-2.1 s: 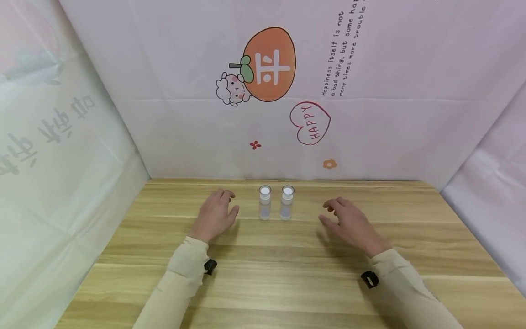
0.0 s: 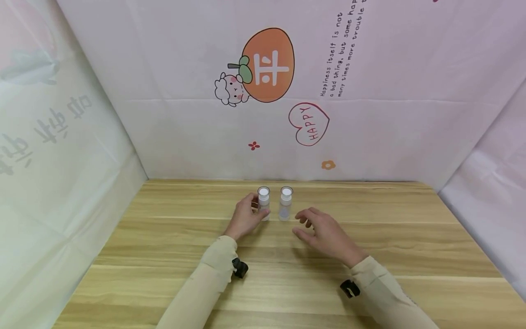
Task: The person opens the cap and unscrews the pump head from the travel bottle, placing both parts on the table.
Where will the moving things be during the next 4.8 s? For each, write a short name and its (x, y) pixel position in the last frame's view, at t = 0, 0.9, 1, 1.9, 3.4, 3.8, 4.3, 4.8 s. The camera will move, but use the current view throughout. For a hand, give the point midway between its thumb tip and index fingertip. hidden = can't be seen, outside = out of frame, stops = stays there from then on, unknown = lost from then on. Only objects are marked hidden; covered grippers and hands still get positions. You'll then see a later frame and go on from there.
clear travel bottle: (264, 209) (257, 208) (257, 208) (256, 216) (269, 226) stops
clear plastic cap: (264, 193) (261, 195) (261, 195) (275, 208) (289, 224) stops
white pump head: (264, 196) (260, 198) (261, 198) (270, 210) (285, 224) stops
left hand: (271, 204) (266, 205) (266, 206) (269, 216) (279, 227) stops
right hand: (299, 226) (298, 226) (298, 226) (295, 223) (288, 225) (287, 228) (289, 228) (292, 228)

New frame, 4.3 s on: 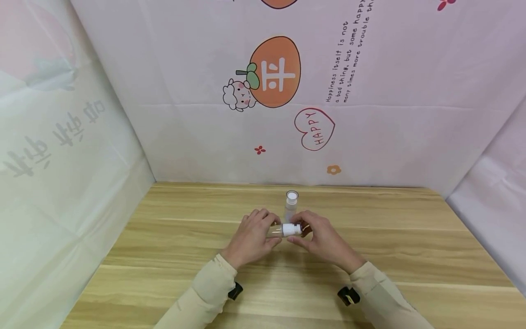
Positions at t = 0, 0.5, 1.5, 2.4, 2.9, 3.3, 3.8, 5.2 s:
clear plastic cap: (296, 229) (298, 228) (297, 228) (297, 229) (298, 229) (299, 229) (299, 228) (312, 224)
right hand: (294, 231) (297, 231) (296, 230) (296, 231) (297, 231) (297, 231) (297, 231) (310, 225)

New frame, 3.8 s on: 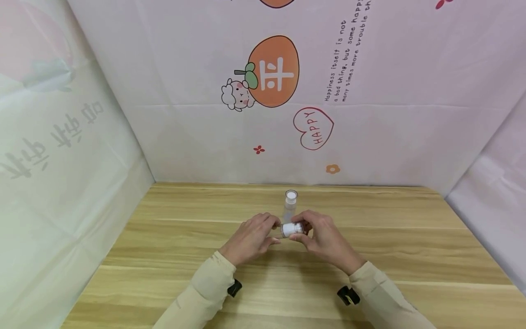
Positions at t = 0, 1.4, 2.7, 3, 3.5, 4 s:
clear plastic cap: (298, 228) (312, 223) (336, 221) (337, 221) (338, 220) (345, 219)
right hand: (296, 231) (310, 224) (338, 220) (339, 219) (340, 217) (346, 217)

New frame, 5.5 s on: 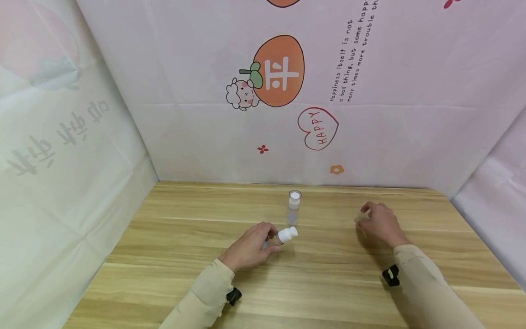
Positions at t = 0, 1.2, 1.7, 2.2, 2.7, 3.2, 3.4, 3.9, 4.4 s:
right hand: (365, 217) (366, 217) (365, 213) (356, 212) (336, 220) (326, 224) (323, 225) (315, 228) (307, 231)

